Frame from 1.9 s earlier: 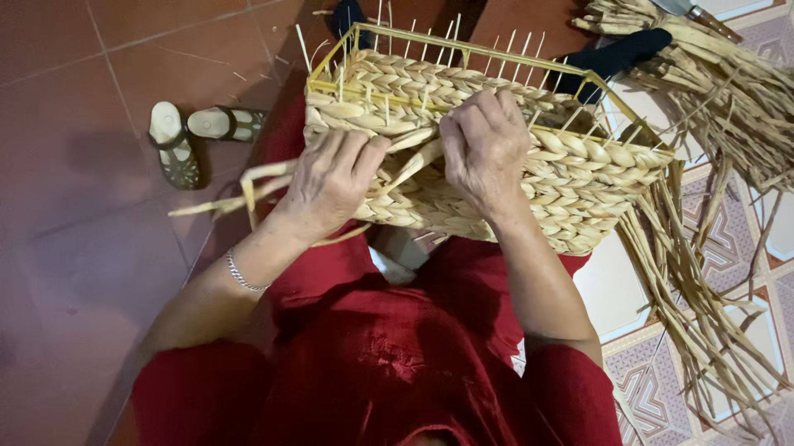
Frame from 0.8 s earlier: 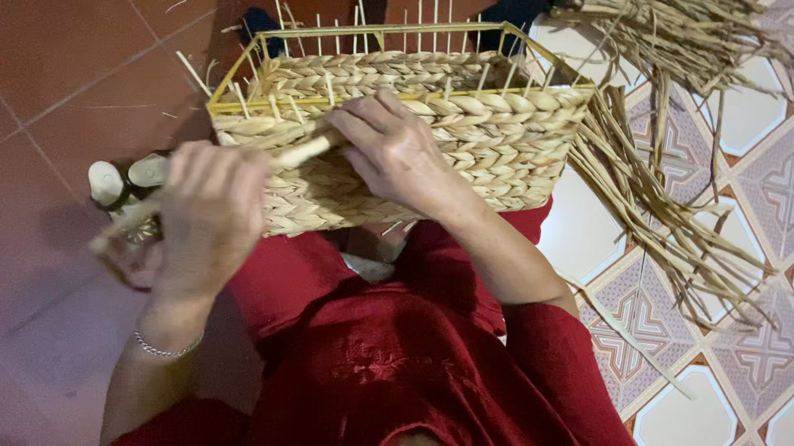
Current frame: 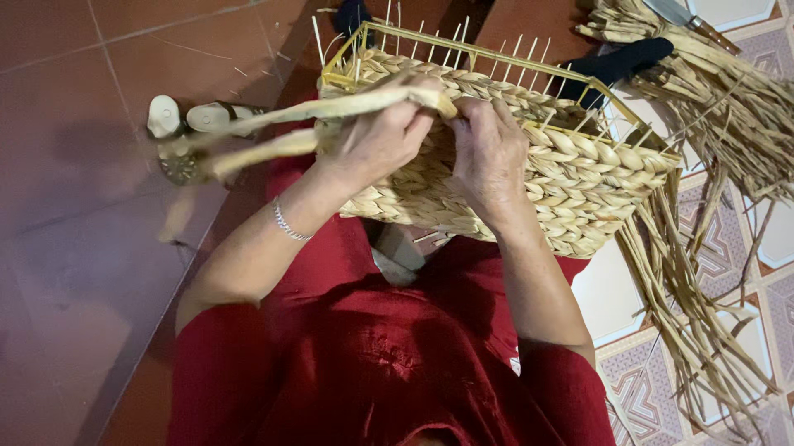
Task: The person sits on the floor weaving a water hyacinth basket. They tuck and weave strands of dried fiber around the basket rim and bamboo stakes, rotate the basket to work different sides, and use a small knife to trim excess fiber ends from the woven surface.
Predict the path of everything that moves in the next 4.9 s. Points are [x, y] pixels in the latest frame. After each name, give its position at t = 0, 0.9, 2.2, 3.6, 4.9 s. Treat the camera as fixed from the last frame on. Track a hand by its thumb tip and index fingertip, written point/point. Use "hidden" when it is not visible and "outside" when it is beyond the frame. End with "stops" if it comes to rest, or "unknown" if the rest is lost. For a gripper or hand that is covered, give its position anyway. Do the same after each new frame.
woven water hyacinth basket: [486, 149] [475, 142] [472, 147] [454, 135] [454, 123]
long dried hyacinth weaving strands: [316, 114] [344, 144] [278, 110] [301, 129] [325, 71]
left hand: [430, 109]/[434, 96] [350, 116]/[345, 112] [388, 114]/[393, 86] [327, 108]/[304, 90] [364, 128]/[363, 120]
right hand: [461, 120]/[459, 108] [439, 104]/[442, 103] [424, 116]/[422, 103] [401, 87]/[411, 66] [374, 82]/[370, 76]

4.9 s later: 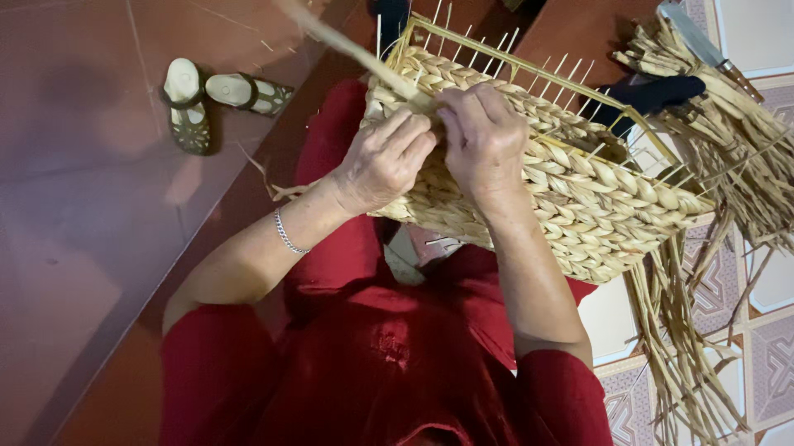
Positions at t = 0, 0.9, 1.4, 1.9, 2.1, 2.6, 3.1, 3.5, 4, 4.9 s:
woven water hyacinth basket: [521, 159] [498, 154] [479, 155] [483, 150] [482, 149] [475, 135] [475, 128] [467, 133] [472, 132] [451, 120]
long dried hyacinth weaving strands: [395, 84] [355, 126] [337, 127] [237, 49] [248, 50] [300, 30] [310, 114] [260, 75] [270, 81] [286, 107]
left hand: [421, 147]/[422, 139] [361, 109]/[344, 93] [325, 140]/[316, 128] [376, 104]/[382, 67] [384, 85]/[390, 71] [366, 90]/[374, 68] [345, 85]/[338, 94] [335, 105]/[311, 93] [268, 73]/[268, 65] [335, 50]/[348, 45]
right hand: [446, 104]/[445, 99] [426, 82]/[424, 80] [408, 143]/[393, 113] [420, 107]/[416, 93] [416, 104]/[415, 89] [416, 92]/[399, 79] [387, 68]/[391, 71] [357, 69]/[346, 56] [360, 106]/[353, 90] [349, 117]/[342, 101]

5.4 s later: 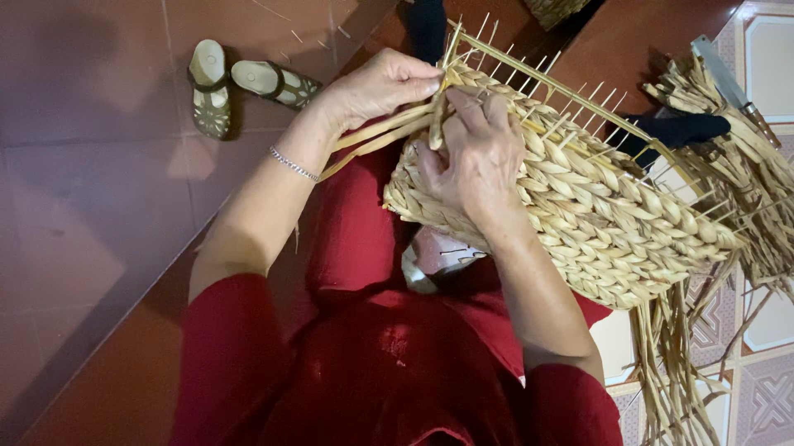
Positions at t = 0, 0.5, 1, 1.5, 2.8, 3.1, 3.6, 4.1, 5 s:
woven water hyacinth basket: [548, 176] [558, 180] [564, 181] [571, 198] [573, 205] [572, 208] [585, 220] [586, 218] [558, 148]
long dried hyacinth weaving strands: [378, 131] [406, 142] [395, 141] [408, 146] [401, 114] [345, 95] [372, 112] [391, 88] [437, 151]
left hand: [435, 88]/[449, 88] [429, 73]/[431, 75] [360, 51]/[372, 53] [425, 98]/[427, 107] [419, 153]/[406, 147] [411, 94]/[410, 92] [420, 131]/[414, 115] [440, 90]/[443, 80] [401, 136]/[397, 88]
right hand: [431, 145]/[448, 137] [492, 119]/[506, 127] [581, 146]/[607, 131] [665, 235]/[675, 236] [465, 119]/[469, 103] [462, 112]/[463, 95] [463, 129]/[476, 117] [466, 124]/[489, 114] outside

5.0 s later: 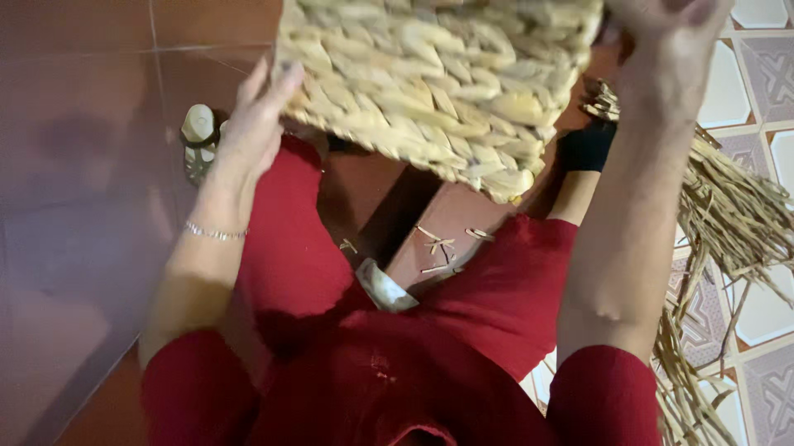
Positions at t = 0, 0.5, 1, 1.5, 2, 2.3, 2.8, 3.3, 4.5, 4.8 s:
woven water hyacinth basket: [434, 74] [416, 160] [444, 163] [441, 161] [455, 163] [454, 163] [458, 160] [460, 158] [466, 149] [468, 142]
long dried hyacinth weaving strands: [347, 107] [370, 133] [390, 159] [400, 78] [394, 118] [387, 123] [381, 178] [393, 195] [432, 184] [435, 182]
left hand: [299, 78]/[303, 52] [341, 185]/[322, 162] [413, 164]/[425, 141] [515, 136]/[519, 131] [508, 168]/[522, 155] [467, 134]/[474, 128] [474, 185]/[478, 159] [487, 191]/[492, 178] [503, 131]/[518, 128] [505, 133]/[512, 134]
right hand: outside/[631, 15] [512, 146]/[513, 131] [528, 153]/[533, 145] [534, 144]/[537, 139] [531, 146]/[532, 138] [526, 150]/[533, 149] [536, 138]/[554, 124] [542, 155]/[531, 141] [524, 167]/[530, 133] [532, 157]/[536, 127]

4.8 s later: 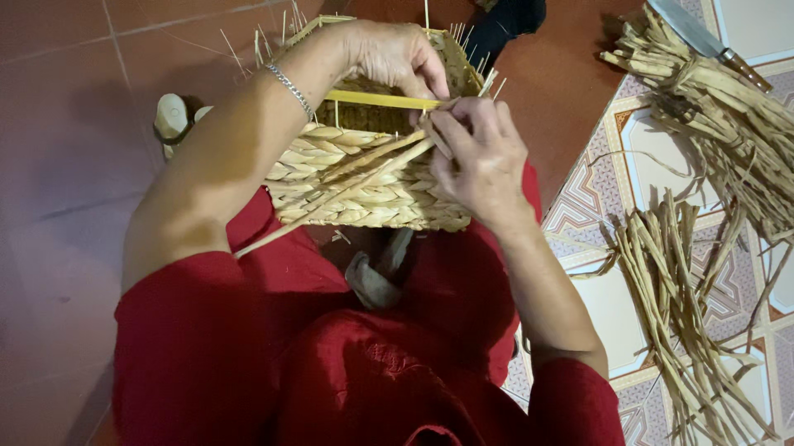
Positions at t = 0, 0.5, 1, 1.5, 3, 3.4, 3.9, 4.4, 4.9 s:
long dried hyacinth weaving strands: [347, 177] [346, 171] [346, 171] [346, 171] [300, 157] [294, 146] [322, 124] [353, 128] [365, 124]
left hand: [427, 110]/[440, 109] [368, 82]/[354, 82] [395, 102]/[402, 96] [385, 108]/[395, 109] [401, 137]/[391, 127] [391, 119]/[386, 118] [399, 100]/[415, 86] [430, 94]/[460, 77] [442, 107]/[449, 95]
right hand: [445, 144]/[434, 113] [470, 134]/[482, 84] [458, 122]/[473, 85] [509, 125]/[517, 100] [462, 124]/[485, 129] [464, 128]/[481, 130] [463, 136]/[485, 139] [453, 152]/[476, 160] [458, 154]/[471, 136]

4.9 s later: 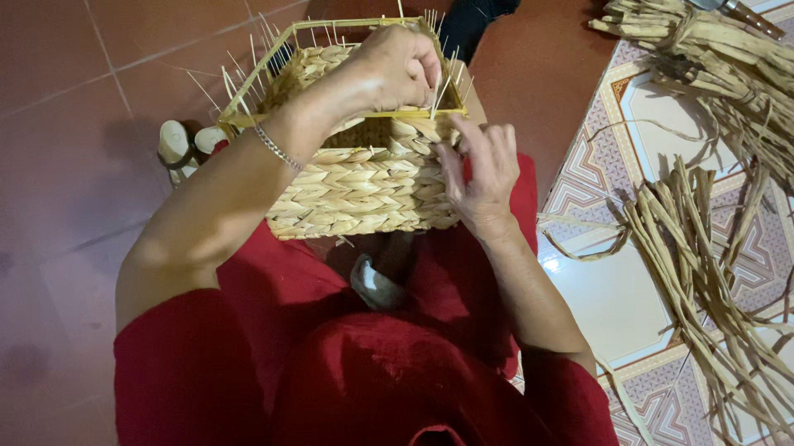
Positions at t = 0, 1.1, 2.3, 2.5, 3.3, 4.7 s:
long dried hyacinth weaving strands: [345, 126] [356, 133] [269, 144] stops
left hand: [424, 99]/[429, 86] [452, 107]/[460, 90] [468, 22]/[453, 66] [455, 22]/[460, 18] [483, 52]/[487, 7] [398, 119]/[411, 91]
right hand: [442, 146]/[451, 126] [440, 144]/[441, 127] [451, 121]/[464, 105] [454, 124]/[454, 112] [456, 123]/[466, 116] [463, 99]/[471, 87]

